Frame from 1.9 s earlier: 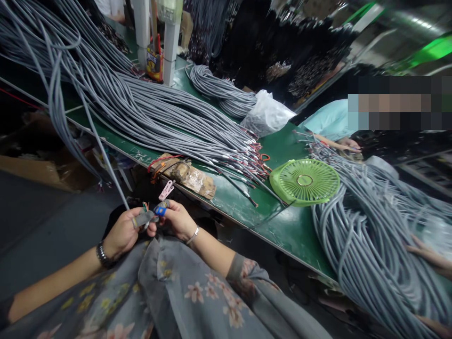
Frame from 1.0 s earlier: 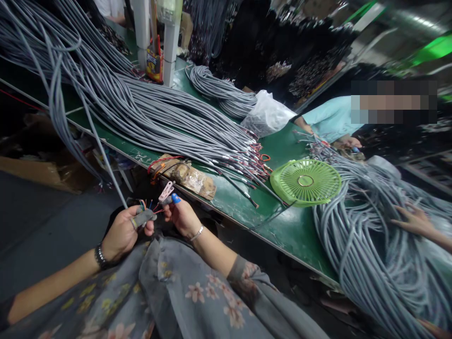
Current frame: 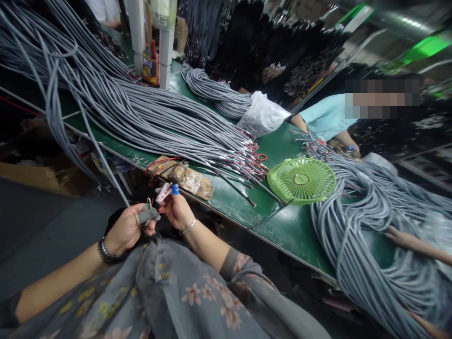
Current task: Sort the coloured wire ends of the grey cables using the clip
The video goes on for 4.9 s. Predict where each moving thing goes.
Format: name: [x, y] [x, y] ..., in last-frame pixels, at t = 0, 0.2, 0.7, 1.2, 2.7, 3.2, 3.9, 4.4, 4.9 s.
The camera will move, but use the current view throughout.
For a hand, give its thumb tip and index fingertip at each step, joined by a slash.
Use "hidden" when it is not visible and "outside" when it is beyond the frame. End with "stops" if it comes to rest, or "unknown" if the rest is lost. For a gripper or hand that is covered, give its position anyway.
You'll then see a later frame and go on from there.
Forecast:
right hand: [170, 180]/[159, 195] [166, 200]/[157, 209] [153, 214]/[159, 214] [156, 208]/[158, 211] [167, 183]/[162, 189] [169, 181]/[162, 194] [158, 205]/[157, 208] [162, 209]/[160, 212] [154, 213]/[159, 214]

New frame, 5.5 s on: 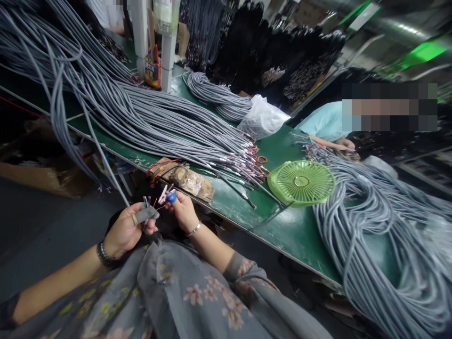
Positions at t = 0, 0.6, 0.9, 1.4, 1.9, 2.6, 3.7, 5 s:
grey cable with coloured wire ends: [124, 200] [126, 200] [123, 201] [121, 200] [116, 202] [132, 210] stops
left hand: [157, 211]/[154, 215] [160, 213]/[156, 217] [154, 218]/[150, 220] [156, 212]/[153, 214] [152, 218]/[150, 220] [123, 182]/[133, 174] [168, 149]/[160, 142] [143, 147]/[151, 148]
right hand: [168, 191]/[165, 200] [170, 181]/[161, 194] [169, 184]/[162, 194] [166, 185]/[165, 194] [171, 189]/[166, 201] [202, 196]/[202, 203] [218, 174]/[214, 176] [217, 182]/[212, 184]

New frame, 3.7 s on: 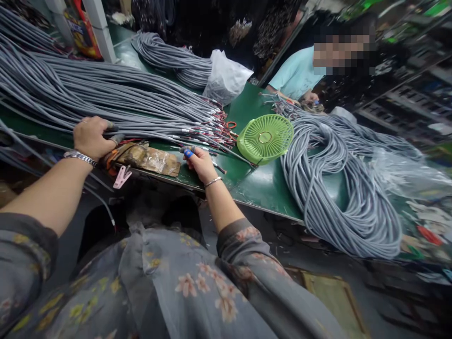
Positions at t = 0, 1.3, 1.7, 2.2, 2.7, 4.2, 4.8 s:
grey cable with coloured wire ends: [102, 202] [102, 202] [164, 195] [155, 181] [136, 166] hidden hidden
bunch of grey cables with coloured wire ends: hidden hidden hidden hidden hidden [72, 195] [69, 205]
left hand: [121, 134]/[111, 127] [87, 136]/[100, 136] [94, 155]/[111, 148] [97, 157]/[109, 151] [79, 145]/[89, 145] [120, 208]/[127, 212] [129, 216]/[127, 218]
right hand: [182, 150]/[179, 153] [180, 158]/[178, 161] [179, 159]/[176, 161] [180, 159]/[181, 166] [180, 160]/[178, 163] [122, 201]/[126, 211] [120, 216]/[113, 220]

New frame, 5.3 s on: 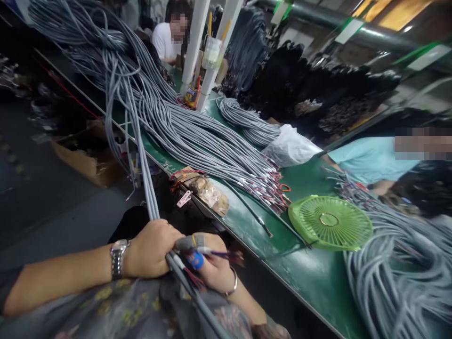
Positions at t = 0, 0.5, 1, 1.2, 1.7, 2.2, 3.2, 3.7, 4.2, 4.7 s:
bunch of grey cables with coloured wire ends: [155, 215] [136, 192] [151, 196] [153, 199] [156, 209] [151, 200] [156, 209] [150, 200] [154, 203] [155, 205]
left hand: [181, 255]/[174, 257] [160, 202]/[156, 213] [177, 216]/[172, 223] [179, 219]/[173, 225] [166, 221]/[162, 229] [174, 215]/[164, 226] [170, 222]/[163, 230] [172, 216]/[163, 225] [176, 218]/[164, 229] [177, 221]/[165, 232]
right hand: [188, 256]/[175, 255] [160, 222]/[161, 231] [156, 226]/[170, 236] [156, 226]/[170, 236] [166, 213]/[173, 215] [169, 207]/[175, 214] [170, 208]/[173, 215] [175, 209]/[175, 214] [171, 211]/[172, 213] [172, 213]/[173, 214]

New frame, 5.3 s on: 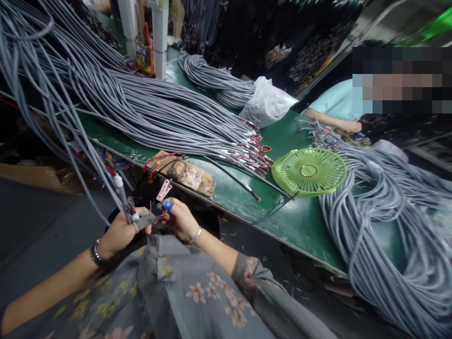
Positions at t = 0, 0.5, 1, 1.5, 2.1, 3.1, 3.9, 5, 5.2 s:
bunch of grey cables with coloured wire ends: [127, 207] [128, 194] [130, 194] [130, 195] [127, 202] [129, 201] [125, 203] stops
left hand: [157, 218]/[148, 233] [159, 210]/[149, 221] [160, 211]/[150, 218] [160, 212]/[151, 220] [159, 212]/[151, 230] [161, 210]/[150, 228] [154, 209]/[150, 225] stops
right hand: [161, 202]/[164, 207] [168, 186]/[163, 197] [166, 176]/[158, 187] [171, 175]/[156, 190] [166, 180]/[158, 191] [167, 177]/[158, 188] [167, 175]/[157, 186] [165, 181]/[160, 191] [165, 180]/[160, 191]

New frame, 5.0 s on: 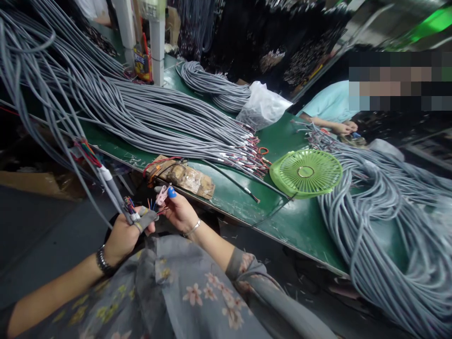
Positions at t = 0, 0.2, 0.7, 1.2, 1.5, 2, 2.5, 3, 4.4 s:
bunch of grey cables with coloured wire ends: [124, 210] [126, 210] [123, 216] [127, 214] [121, 214] [115, 215] [122, 208] [130, 206] [124, 208]
left hand: [153, 213]/[151, 229] [155, 214]/[152, 229] [154, 221]/[150, 235] [157, 222]/[151, 236] [153, 219]/[150, 232] unknown
right hand: [164, 185]/[160, 196] [165, 184]/[160, 196] [156, 220]/[157, 217] [151, 217]/[157, 217] [151, 216]/[157, 216] [158, 211]/[160, 212] [166, 188]/[163, 200] [167, 180]/[158, 193] [170, 179]/[158, 190]

